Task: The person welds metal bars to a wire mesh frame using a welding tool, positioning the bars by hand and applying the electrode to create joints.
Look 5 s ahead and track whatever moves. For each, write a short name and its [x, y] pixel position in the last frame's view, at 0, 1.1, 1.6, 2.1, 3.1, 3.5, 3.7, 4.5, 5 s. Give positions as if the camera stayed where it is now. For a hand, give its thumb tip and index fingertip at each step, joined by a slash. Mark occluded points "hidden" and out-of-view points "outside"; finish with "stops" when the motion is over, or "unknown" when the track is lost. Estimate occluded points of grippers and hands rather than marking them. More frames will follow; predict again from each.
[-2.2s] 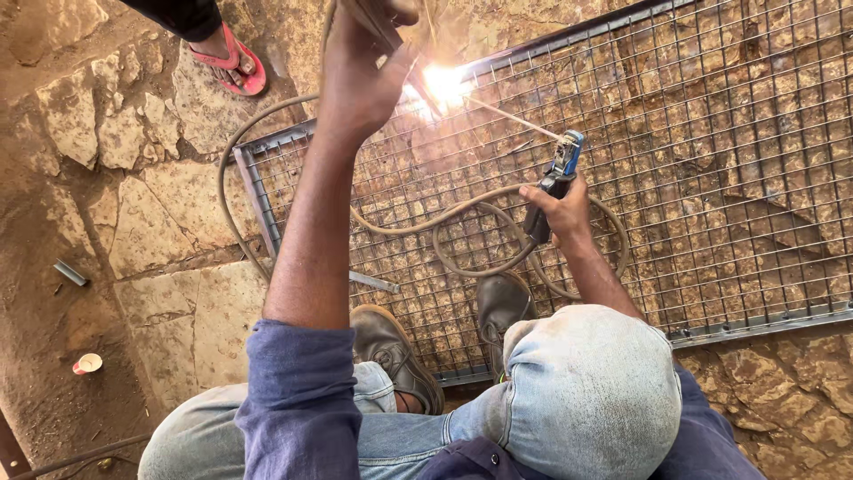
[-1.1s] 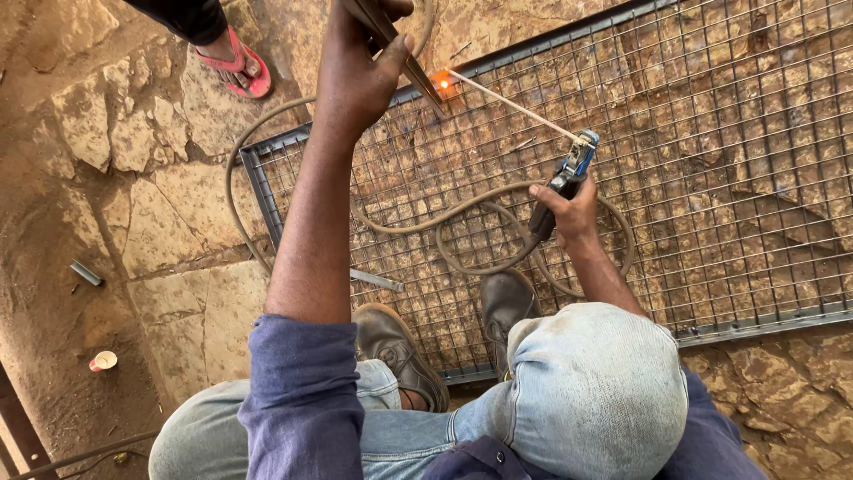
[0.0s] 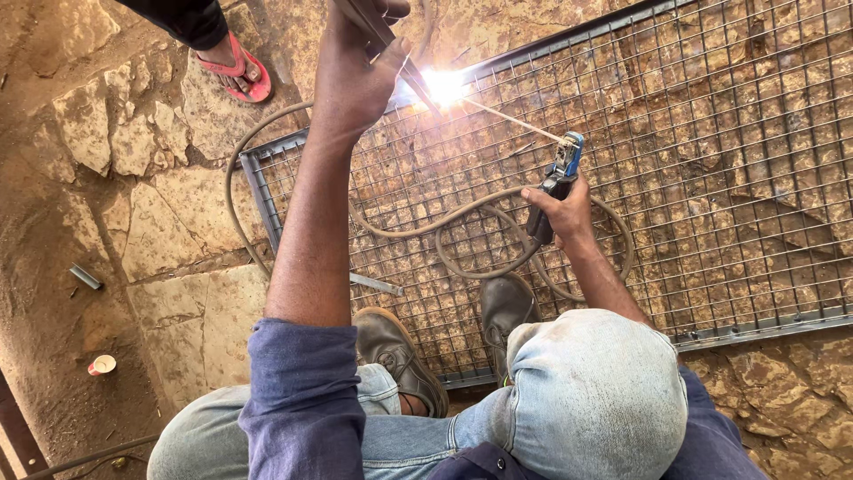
blue and black welding electrode holder: [557, 181] [617, 167] [620, 184] [648, 192] [498, 43] [431, 46] [408, 59] [329, 122] [383, 256]
long dark angle iron bar: [381, 37] hidden hidden [420, 50] [472, 46] stops
short flat grey metal strip: [375, 284] [375, 284] [375, 284] [375, 284] [243, 291] [246, 268] [322, 254] [322, 253] [330, 262]
right hand: [528, 191]/[549, 174] [586, 173]/[617, 143] [614, 172]/[616, 176] [654, 175]/[656, 165] [495, 37]/[485, 31] [422, 16]/[414, 16] [396, 35]/[391, 35] [359, 170]/[333, 139] [399, 264]/[361, 249]

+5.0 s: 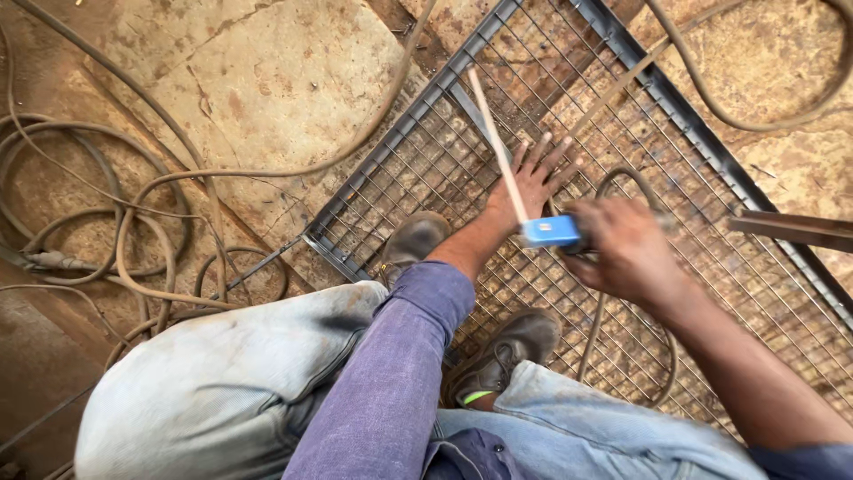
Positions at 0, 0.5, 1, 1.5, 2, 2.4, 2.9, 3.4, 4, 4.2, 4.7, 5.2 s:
blue and black welding electrode holder: [570, 231] [537, 221] [538, 222] [543, 225] [545, 223] [550, 223] [611, 199] [672, 211] [674, 189] [683, 182] [694, 193] [659, 204]
short flat grey metal strip: [485, 127] [495, 125] [501, 135] [500, 138] [505, 138] [508, 142] [503, 130] [519, 107] [533, 161] [558, 163] [549, 113] [539, 110]
left hand: [567, 229]/[578, 164] [572, 219]/[587, 164] [573, 204]/[591, 165] [578, 212]/[592, 167] [579, 207]/[597, 165] [582, 217]/[597, 167] [581, 224]/[588, 167] [558, 170]/[571, 139] [564, 189]/[561, 185] [584, 198]/[579, 191] [559, 146]/[557, 141] [560, 149]/[550, 131]
right hand: [564, 250]/[571, 201] [541, 242]/[540, 190] [545, 248]/[542, 188] [545, 251]/[548, 191] [548, 250]/[549, 189] [551, 248]/[555, 187] [585, 231]/[625, 167] [636, 233]/[689, 182] [644, 219]/[695, 170] [641, 209]/[697, 161] [643, 221]/[703, 170] [618, 235]/[672, 182]

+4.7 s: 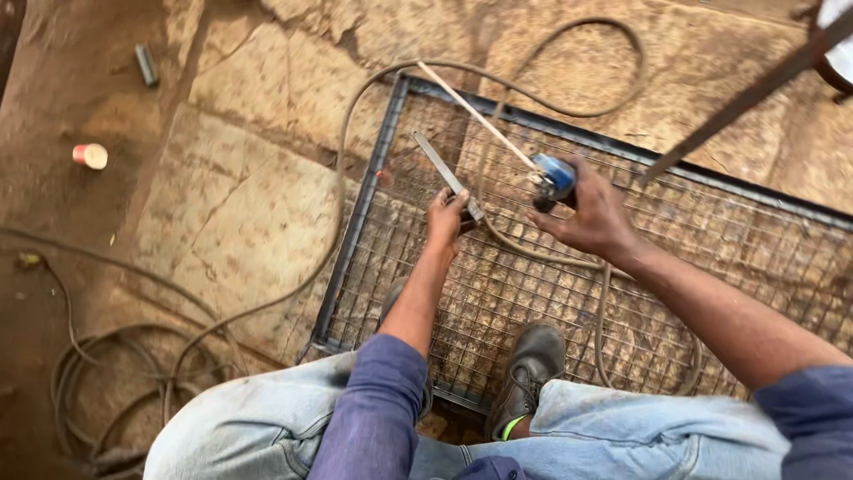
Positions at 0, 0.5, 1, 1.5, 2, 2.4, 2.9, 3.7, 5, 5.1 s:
blue and black welding electrode holder: [554, 181] [540, 201] [498, 228] [485, 230] [481, 229] [482, 225] [483, 222] [535, 173] [485, 310] [481, 313]
short flat grey metal strip: [448, 175] [440, 176] [443, 174] [447, 178] [445, 183] [444, 182] [447, 182] [434, 147] [275, 287] [275, 288]
left hand: [463, 194]/[462, 191] [466, 196]/[455, 187] [477, 199]/[476, 218] [479, 199]/[479, 217] [475, 199]/[474, 216] [474, 199]/[474, 219] [476, 196]/[474, 217] [476, 168]/[472, 165] [252, 300]/[236, 303] [252, 296]/[240, 301]
right hand: [533, 219]/[551, 163] [526, 238]/[541, 181] [508, 252]/[494, 205] [501, 249]/[478, 201] [497, 247]/[472, 201] [498, 247]/[473, 199] [497, 245]/[477, 192] [523, 209]/[532, 150] [476, 343]/[480, 311] [472, 343]/[475, 313]

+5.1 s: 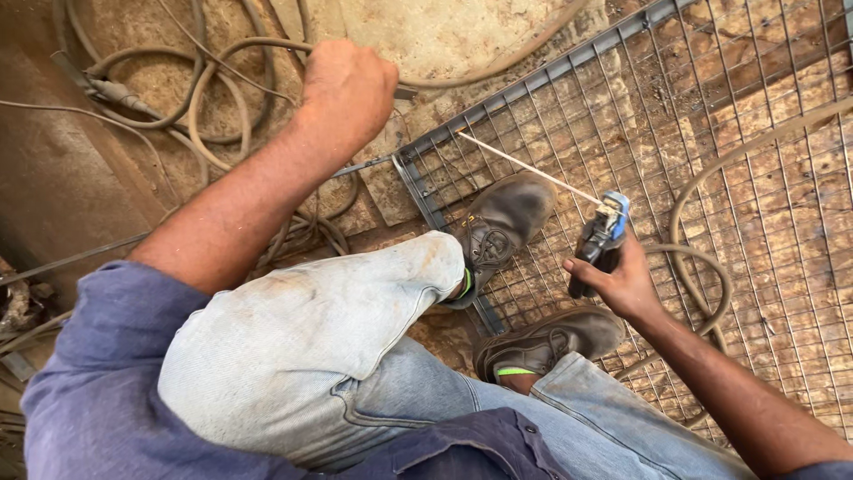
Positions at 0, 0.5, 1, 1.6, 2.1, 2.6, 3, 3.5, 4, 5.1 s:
blue and black welding electrode holder: [598, 243] [598, 247] [600, 246] [601, 240] [652, 221] [658, 215] [651, 210] [651, 202] [652, 190] [824, 274]
short flat grey metal strip: [401, 92] [407, 94] [413, 99] [412, 97] [400, 93] [406, 82] [401, 88] [399, 85] [392, 78] [531, 33]
left hand: [375, 88]/[360, 86] [382, 94]/[378, 90] [383, 99]/[381, 95] [384, 95]/[376, 92] [370, 87]/[365, 84] [379, 94]/[356, 81] [372, 96]/[364, 89] [370, 94]/[358, 90] [365, 84]/[355, 79] [483, 52]/[469, 31]
right hand: [569, 267]/[590, 238] [566, 268]/[586, 241] [569, 266]/[587, 238] [571, 259]/[589, 233] [612, 243]/[632, 223] [625, 229]/[644, 214] [620, 223]/[635, 209] [620, 214]/[634, 199] [621, 199]/[634, 185] [791, 279]/[806, 263]

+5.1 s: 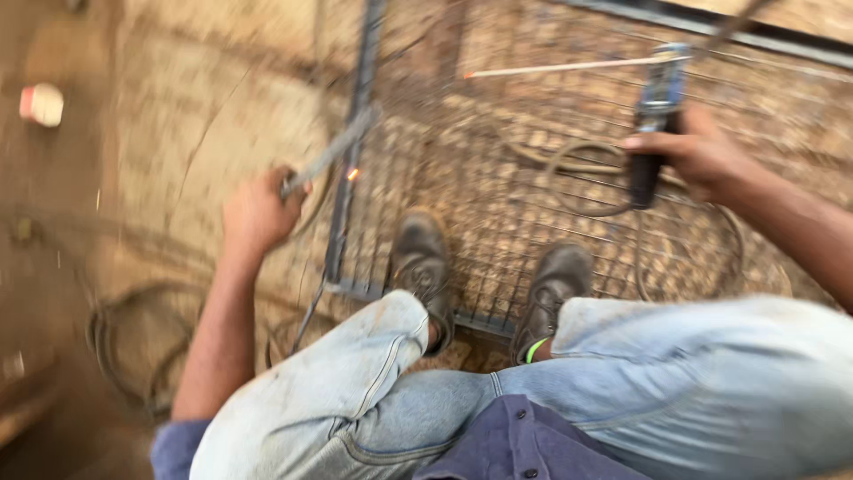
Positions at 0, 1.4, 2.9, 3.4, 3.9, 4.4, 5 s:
blue and black welding electrode holder: [656, 120] hidden outside outside [852, 204] [650, 144] [640, 142]
long dark angle iron bar: [730, 27] [730, 27] hidden hidden hidden outside outside
short flat grey metal strip: [327, 153] [605, 27] [626, 26] stops
left hand: [309, 187]/[295, 181] [568, 39]/[572, 8] unknown
right hand: [636, 143]/[643, 122] outside outside outside outside [626, 139]/[645, 137] [616, 135]/[637, 136]

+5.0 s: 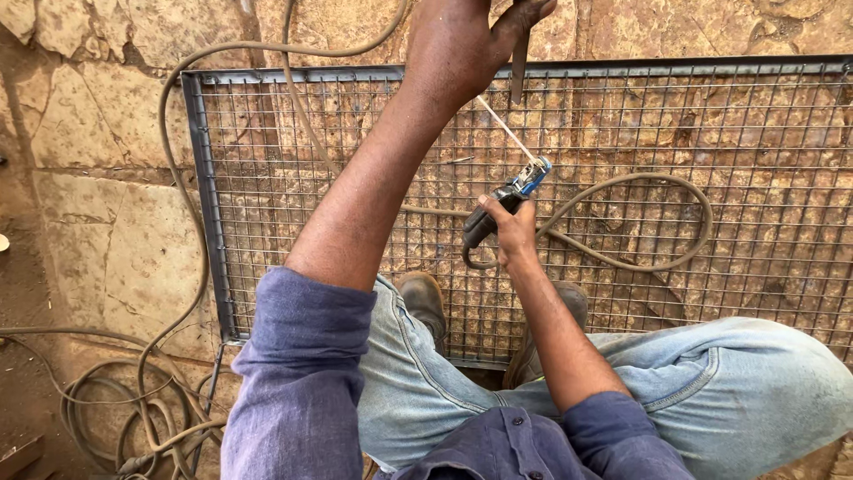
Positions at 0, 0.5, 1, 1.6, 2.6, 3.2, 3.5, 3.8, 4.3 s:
blue and black welding electrode holder: [508, 201] [509, 198] [509, 197] [510, 198] [521, 228] [555, 211] [544, 209] stops
long dark angle iron bar: [520, 51] [520, 52] [519, 54] [520, 57] [524, 55] [489, 5] outside outside [348, 22]
left hand: [544, 10]/outside [543, 13]/outside [542, 12]/outside [535, 12]/[514, 1] [546, 10]/outside outside outside [502, 0]/outside [491, 44]/outside
right hand: [484, 200]/[506, 194] [486, 198]/[507, 191] [486, 198]/[509, 192] [488, 199]/[509, 193] [502, 225]/[522, 218] [538, 198]/[555, 197] [527, 200]/[543, 199] stops

